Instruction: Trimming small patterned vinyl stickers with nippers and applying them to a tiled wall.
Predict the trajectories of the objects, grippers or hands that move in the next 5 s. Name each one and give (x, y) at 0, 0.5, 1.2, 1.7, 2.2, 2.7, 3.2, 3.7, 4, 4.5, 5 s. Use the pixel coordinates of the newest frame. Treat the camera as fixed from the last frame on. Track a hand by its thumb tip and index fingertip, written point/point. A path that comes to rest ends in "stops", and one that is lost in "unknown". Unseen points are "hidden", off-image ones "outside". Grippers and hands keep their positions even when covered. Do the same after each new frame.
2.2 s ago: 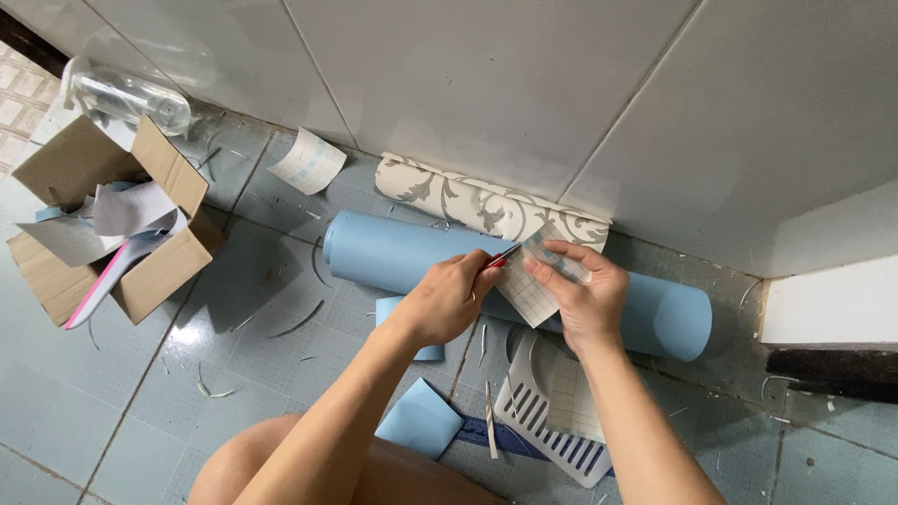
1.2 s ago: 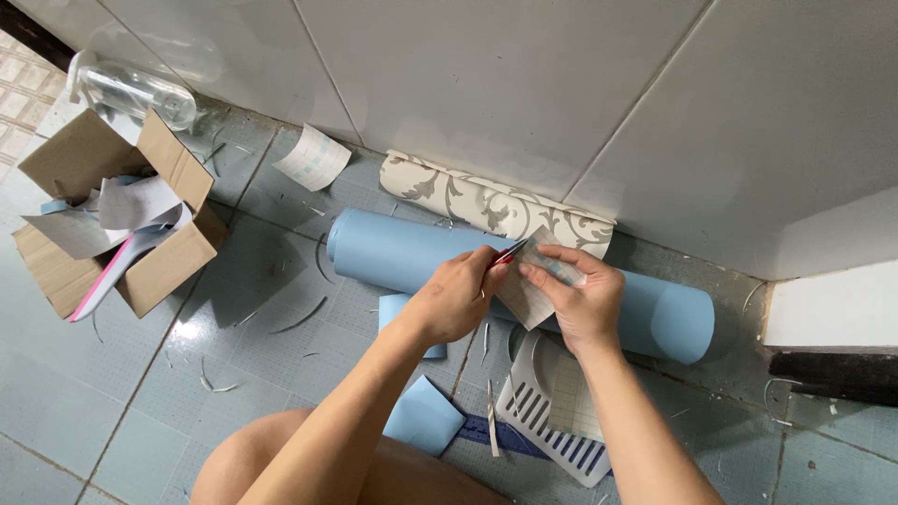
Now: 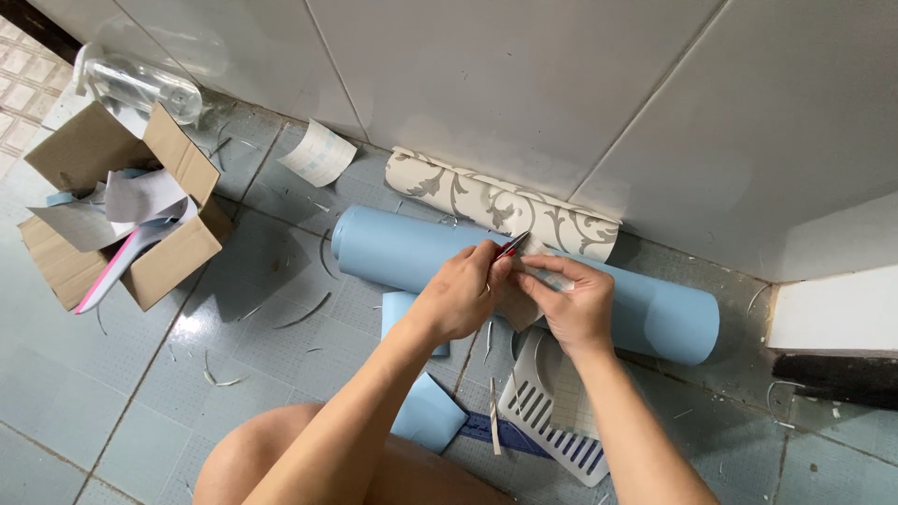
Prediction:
patterned vinyl sticker square: (523, 295) (521, 295) (529, 279) (569, 294) (605, 239) (663, 179) outside outside outside outside outside
red-handled nippers: (508, 248) (505, 247) (431, 204) (467, 237) (479, 278) (466, 361) hidden hidden hidden hidden hidden
left hand: (508, 256)/(499, 268) (503, 254)/(495, 266) (428, 195)/(451, 209) (525, 265)/(514, 272) (473, 284)/(477, 256) (621, 204)/(605, 208) outside outside outside outside outside
right hand: (507, 278)/(522, 262) (509, 279)/(518, 265) (515, 266)/(532, 239) (588, 281)/(611, 178) (670, 215)/(665, 206) (666, 279)/(672, 262) outside outside outside outside outside

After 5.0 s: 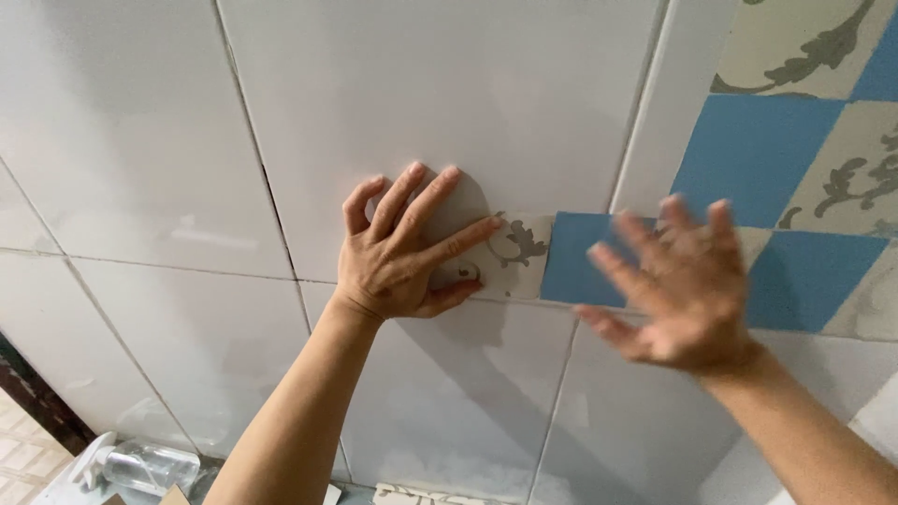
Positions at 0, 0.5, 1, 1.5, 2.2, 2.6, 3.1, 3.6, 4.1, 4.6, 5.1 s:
patterned vinyl sticker square: (508, 255) (502, 249) (609, 148) (617, 152) (617, 137) (618, 143) (616, 145) (622, 147) (619, 152) (648, 202) (576, 414)
left hand: (496, 274)/(499, 215) (483, 256)/(461, 236) (599, 161)/(552, 114) (576, 181)/(603, 117) (585, 174)/(583, 74) (563, 146)/(586, 77) (579, 162)/(583, 82) (581, 168)/(549, 63) (599, 145)/(538, 35) (615, 254)/(577, 229) (520, 435)/(517, 427)
right hand: (580, 304)/(593, 239) (524, 286)/(510, 262) (654, 200)/(655, 166) (651, 194)/(639, 162) (665, 188)/(670, 155) (664, 168)/(648, 169) (641, 185)/(657, 144) (638, 192)/(659, 139) (630, 200)/(648, 143) (705, 236)/(800, 123) (592, 425)/(659, 363)

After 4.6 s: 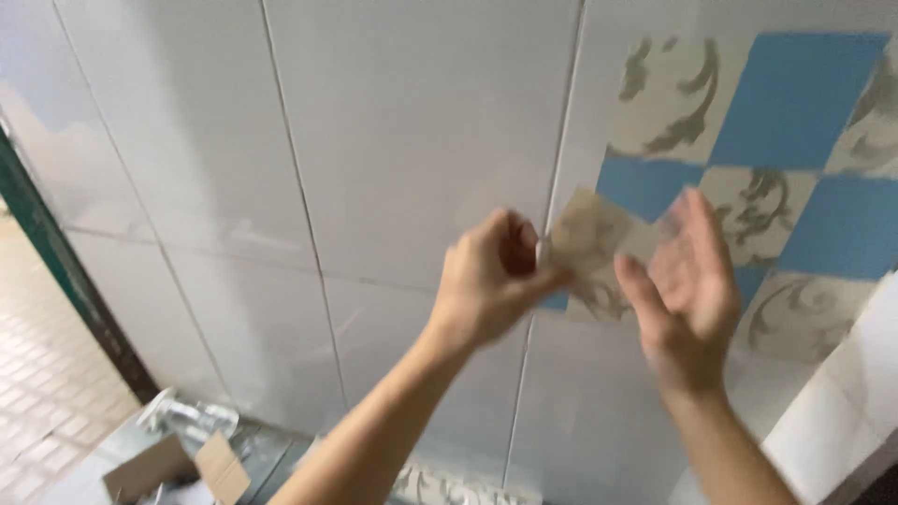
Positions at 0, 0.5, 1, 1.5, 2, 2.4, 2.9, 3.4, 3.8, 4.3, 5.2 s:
patterned vinyl sticker square: (586, 241) (542, 415) (535, 420) (556, 415) (552, 418) (549, 421) (548, 424) stops
red-handled nippers: hidden outside outside (483, 504) (492, 457) stops
left hand: (563, 279)/(534, 258) (493, 428)/(492, 423) outside outside/(498, 504) (501, 481)/(505, 452) (496, 478)/(500, 449) stops
right hand: (624, 270)/(698, 193) (555, 426)/(614, 377) (528, 448)/(530, 416) (544, 439)/(552, 411) (533, 446)/(543, 416) (527, 446)/(538, 417) (521, 445)/(542, 416) stops

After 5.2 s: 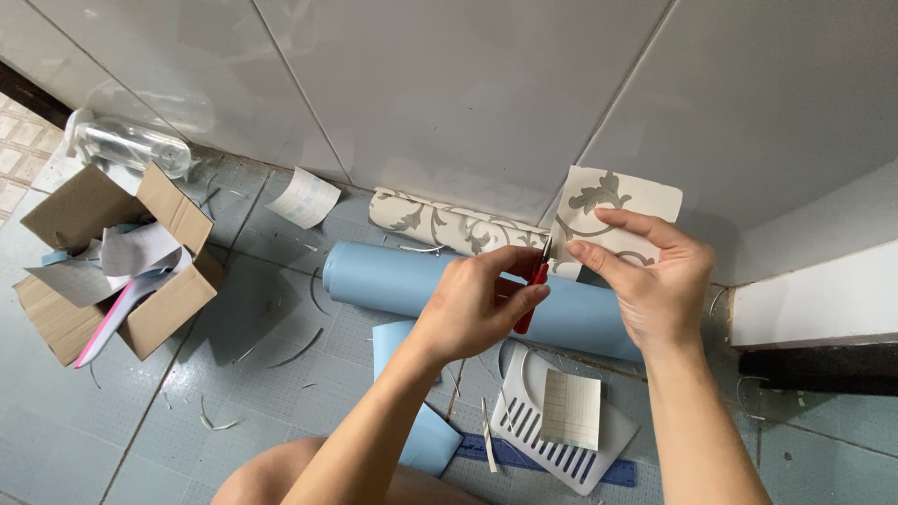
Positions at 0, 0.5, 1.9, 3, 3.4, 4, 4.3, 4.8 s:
patterned vinyl sticker square: (615, 223) (614, 225) (599, 225) (593, 229) (595, 229) (557, 264) (544, 288) (590, 321)
red-handled nippers: (536, 283) (535, 281) (529, 271) (525, 265) (526, 263) (474, 335) (459, 362) (459, 362)
left hand: (537, 289)/(538, 253) (538, 287)/(538, 251) (533, 279)/(531, 244) (534, 273)/(528, 238) (533, 267)/(527, 237) (463, 347)/(469, 335) (493, 284)/(506, 290) (542, 348)/(539, 347)
right hand: (568, 246)/(603, 212) (560, 249)/(596, 215) (551, 255)/(582, 220) (548, 264)/(576, 226) (548, 265)/(577, 223) (543, 293)/(576, 200) (547, 325)/(566, 217) (625, 319)/(606, 297)

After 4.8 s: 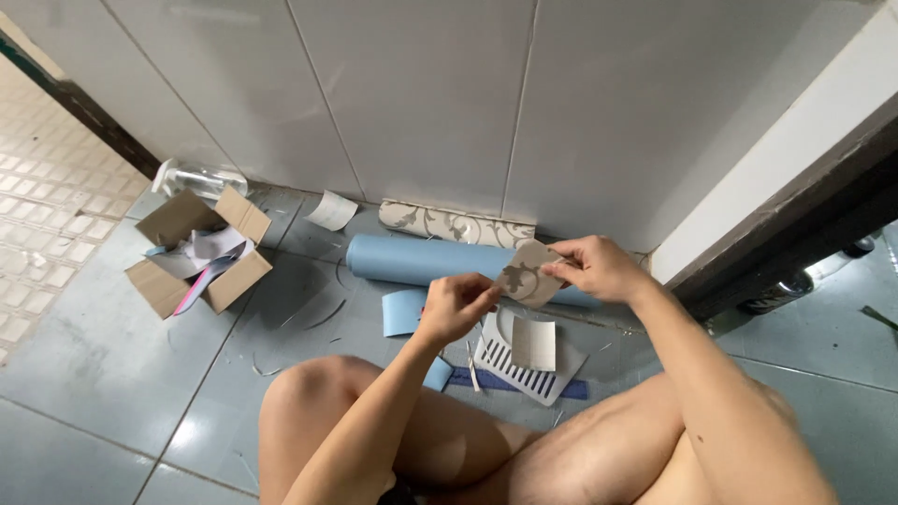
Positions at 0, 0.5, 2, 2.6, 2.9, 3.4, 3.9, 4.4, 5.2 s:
patterned vinyl sticker square: (530, 274) (601, 236) (561, 276) (569, 274) (567, 276) (541, 268) (536, 260) stops
narrow white paper strip: (471, 365) hidden hidden (483, 391) hidden hidden hidden hidden hidden
long curved vinyl offcut: (328, 317) (328, 317) (328, 317) (328, 317) (328, 317) (328, 317) (328, 317) (347, 310) hidden
left hand: (498, 293)/(498, 296) (470, 353)/(471, 355) (478, 363)/(480, 363) (481, 386)/(483, 382) (482, 375)/(479, 376) (305, 218)/(315, 209) (308, 308)/(308, 292) (341, 319)/(333, 324) (338, 292)/(337, 290)
right hand: (551, 268)/(540, 257) (620, 240)/(619, 232) (577, 264)/(569, 267) (587, 265)/(579, 271) (580, 265)/(575, 261) (571, 266)/(565, 252) (561, 257)/(561, 245) stops

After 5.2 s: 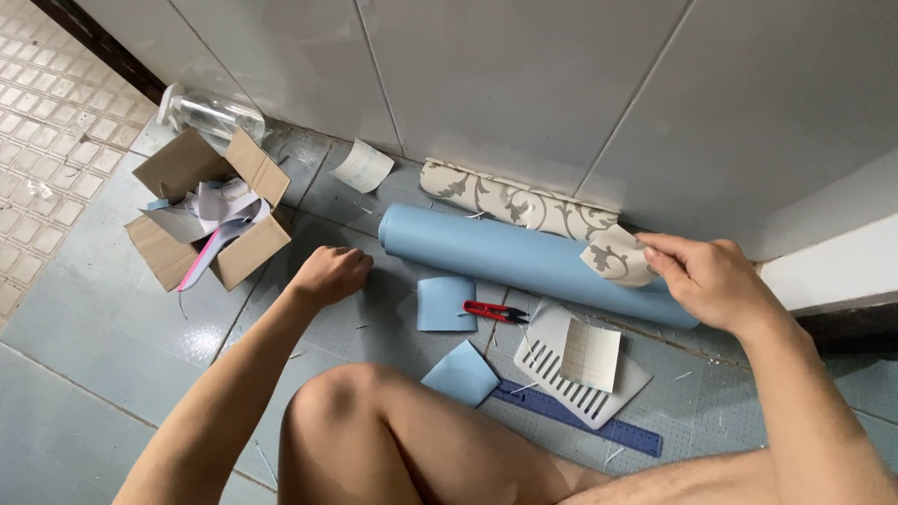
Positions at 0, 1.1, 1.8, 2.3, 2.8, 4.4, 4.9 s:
patterned vinyl sticker square: (617, 255) (689, 254) (670, 255) (654, 247) (631, 275) (602, 248) (610, 243)
left hand: (365, 265)/(365, 263) outside unknown
right hand: (654, 254)/(646, 238) (734, 251)/(723, 228) (707, 254)/(691, 230) (691, 240)/(670, 225) (651, 249)/(643, 225) (612, 262)/(624, 212) (610, 271)/(641, 201)

